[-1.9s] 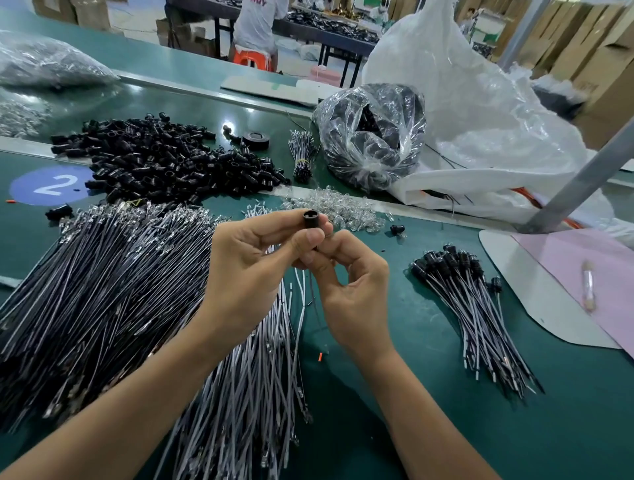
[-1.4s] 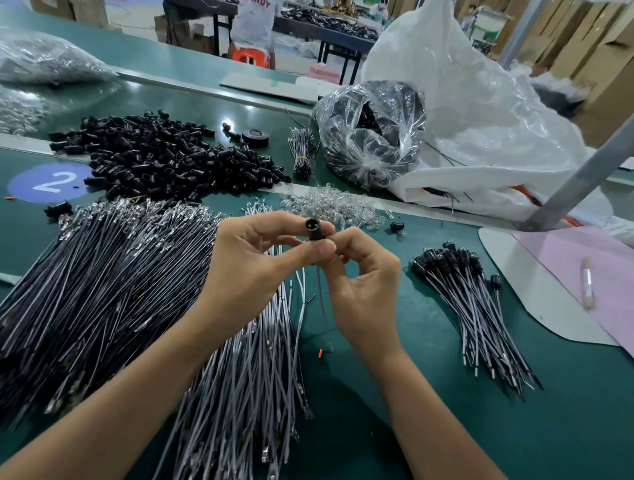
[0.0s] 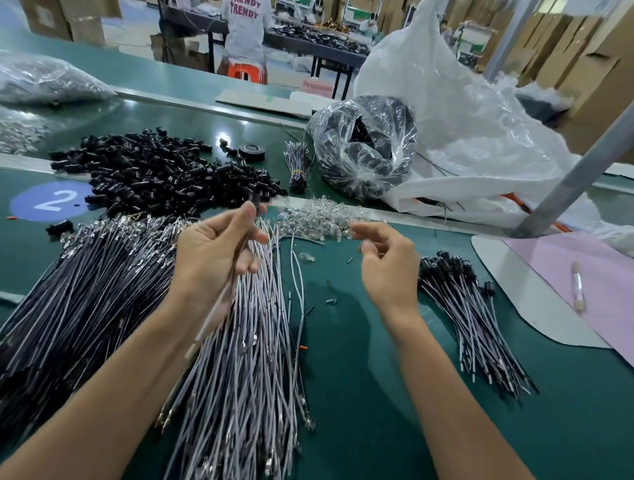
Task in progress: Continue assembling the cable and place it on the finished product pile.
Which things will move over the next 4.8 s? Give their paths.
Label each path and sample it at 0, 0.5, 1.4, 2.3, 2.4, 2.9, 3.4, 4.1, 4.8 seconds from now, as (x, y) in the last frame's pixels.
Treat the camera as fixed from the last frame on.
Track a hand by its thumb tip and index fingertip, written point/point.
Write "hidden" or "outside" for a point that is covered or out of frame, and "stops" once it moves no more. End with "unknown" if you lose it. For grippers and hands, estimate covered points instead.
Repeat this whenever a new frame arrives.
cable with black socket: (238, 255) (279, 239) (306, 260) (313, 254) (313, 257) (312, 269) (311, 267) (380, 262) hidden
left hand: (251, 212)/(265, 213) (277, 242)/(284, 239) (304, 265)/(310, 258) (309, 259)/(314, 254) (310, 260)/(313, 254) (308, 272)/(313, 266) (308, 272)/(312, 266) (282, 226)/(300, 232) (214, 214)/(221, 199)
right hand: (368, 244)/(352, 226) (310, 256)/(307, 253) (316, 257)/(318, 247) (325, 255)/(321, 248) (324, 256)/(321, 250) (319, 272)/(314, 253) (321, 272)/(314, 249) (407, 213)/(386, 204) (433, 240)/(441, 234)

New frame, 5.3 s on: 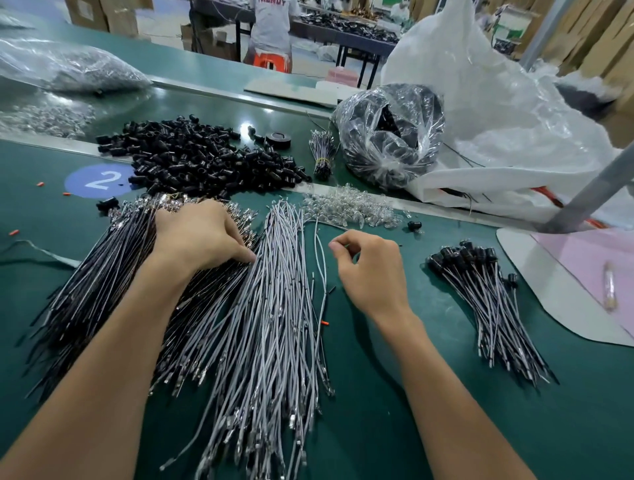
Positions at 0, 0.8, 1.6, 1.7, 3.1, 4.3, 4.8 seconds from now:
black wire with metal terminal: hidden hidden (351, 268) (347, 264) (325, 249) (370, 232) (358, 235)
grey wire with metal terminal: hidden hidden hidden hidden (298, 225) (358, 224) (345, 233)
left hand: (263, 248)/(243, 250) (248, 227)/(250, 236) (268, 278)/(251, 279) (273, 279)/(253, 280) (304, 207)/(305, 209) (267, 189)/(260, 183) (306, 211)/(313, 200)
right hand: (335, 242)/(331, 250) (288, 259)/(280, 257) (352, 216)/(341, 217) (344, 217)/(335, 219) (314, 228)/(310, 239) (365, 228)/(363, 228) (352, 235)/(350, 235)

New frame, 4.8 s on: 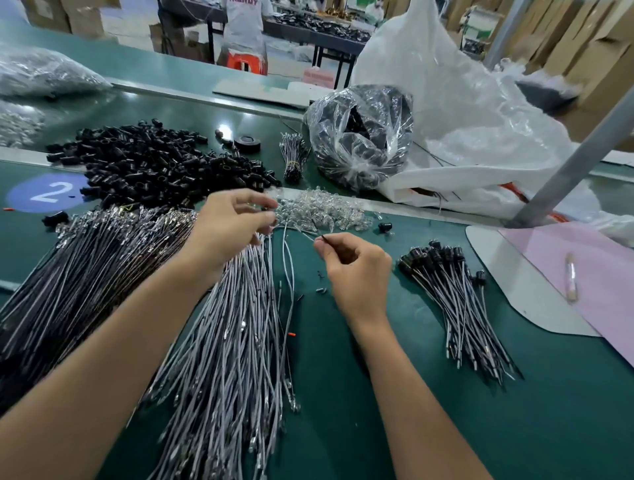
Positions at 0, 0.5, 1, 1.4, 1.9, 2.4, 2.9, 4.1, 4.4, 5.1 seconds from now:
black plastic socket: hidden (278, 228) (281, 231) (289, 239) (290, 245) (271, 232) (274, 232) (291, 241) (294, 247) (325, 236)
black wire with metal terminal: (325, 240) (317, 237) (316, 237) (319, 234) (312, 242) (305, 235) (306, 233) hidden hidden (345, 252)
grey wire with metal terminal: (311, 239) (301, 237) (300, 238) (303, 235) (304, 249) (292, 240) (294, 238) hidden hidden (275, 221)
left hand: (269, 218)/(277, 207) (276, 228)/(276, 219) (280, 234)/(281, 221) (292, 246)/(293, 229) (282, 233)/(292, 235) (262, 221)/(270, 224) (264, 222)/(273, 224) (282, 232)/(289, 232) (287, 238)/(292, 236) (225, 206)/(235, 210)
right hand: (318, 241)/(317, 241) (309, 242)/(311, 237) (309, 241)/(310, 237) (310, 239)/(309, 238) (299, 250)/(308, 248) (302, 249)/(300, 242) (304, 245)/(302, 242) (296, 252)/(302, 244) (295, 254)/(298, 240) (320, 244)/(325, 234)

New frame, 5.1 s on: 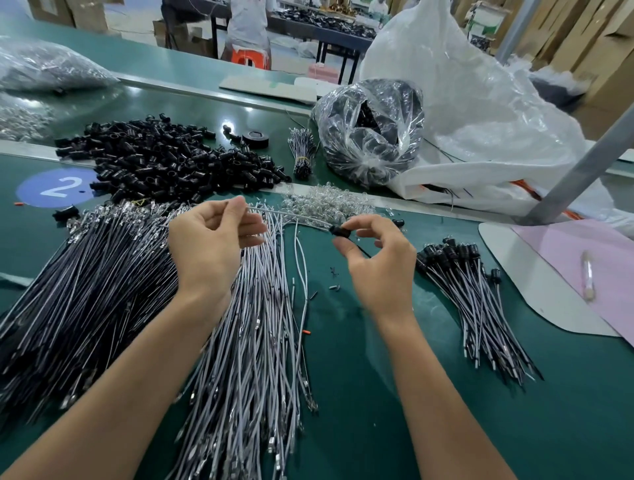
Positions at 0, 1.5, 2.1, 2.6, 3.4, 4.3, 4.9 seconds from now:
black plastic socket: (340, 232) (373, 211) (309, 222) (310, 230) (313, 240) (314, 242) (380, 199)
black wire with metal terminal: (361, 248) (336, 274) hidden hidden hidden (266, 214) (291, 237)
grey wire with metal terminal: (289, 217) hidden (249, 193) (259, 185) (268, 190) (266, 217) (359, 271)
left hand: (239, 201)/(248, 206) (330, 281)/(351, 253) (305, 222)/(307, 218) (317, 225)/(316, 228) (310, 233)/(311, 229) (219, 185)/(212, 181) (243, 172)/(264, 182)
right hand: (334, 240)/(340, 230) (370, 216)/(379, 212) (321, 230)/(307, 219) (316, 237)/(338, 191) (308, 247)/(323, 189) (309, 246)/(318, 213) (381, 206)/(363, 202)

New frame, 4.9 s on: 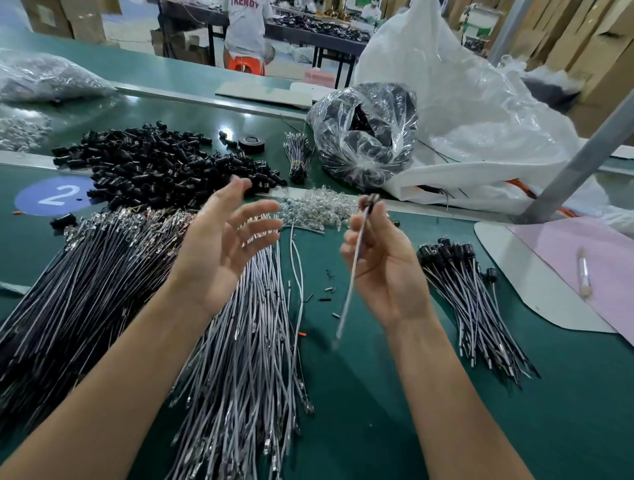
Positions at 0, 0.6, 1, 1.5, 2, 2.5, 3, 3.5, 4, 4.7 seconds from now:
black plastic socket: (371, 201) (290, 211) (300, 226) (294, 230) (297, 232) (295, 233) (301, 224) (303, 218) (307, 218) (301, 216)
black wire with metal terminal: (285, 240) (312, 265) (319, 274) hidden hidden hidden hidden hidden hidden hidden
left hand: (236, 177)/(258, 186) (292, 220)/(296, 207) (303, 225)/(300, 208) (289, 222)/(289, 214) (291, 222)/(291, 215) (288, 221)/(289, 216) (314, 240)/(312, 218) (311, 239)/(314, 207) (317, 234)/(319, 199) (312, 236)/(315, 220)
right hand: (373, 208)/(355, 204) (294, 248)/(291, 249) (296, 244)/(294, 241) (292, 246)/(293, 245) (296, 246)/(297, 240) (297, 248)/(294, 243) (305, 241)/(301, 237) (298, 236)/(302, 241) (297, 236)/(309, 250) (293, 239)/(295, 257)

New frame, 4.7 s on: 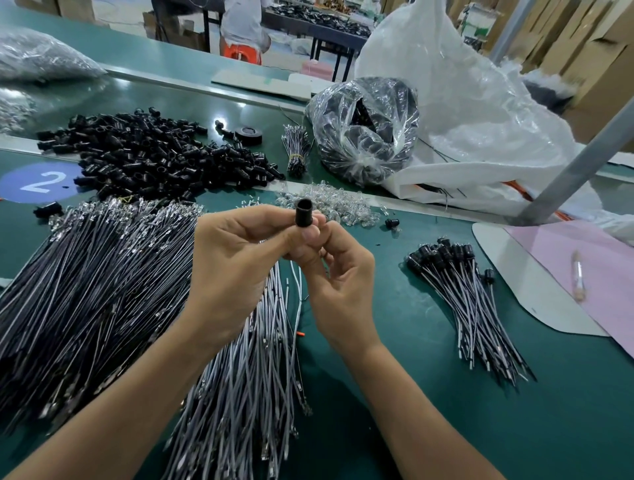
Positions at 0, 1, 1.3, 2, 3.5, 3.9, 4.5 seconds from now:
black plastic socket: (304, 213) (282, 209) (298, 224) (312, 233) (319, 246) (321, 238) (519, 211)
black wire with metal terminal: hidden (257, 266) hidden hidden hidden hidden (529, 278)
grey wire with metal terminal: hidden (255, 269) hidden hidden hidden hidden (531, 282)
left hand: (317, 234)/(321, 217) (279, 215)/(284, 214) (294, 229)/(297, 226) (314, 240)/(315, 227) (318, 252)/(319, 239) (317, 244)/(321, 235) (228, 191)/(237, 195)
right hand: (295, 236)/(296, 255) (380, 229)/(368, 212) (375, 228)/(366, 225) (331, 219)/(321, 225) (325, 246)/(323, 244) (324, 240)/(321, 232) (525, 201)/(499, 207)

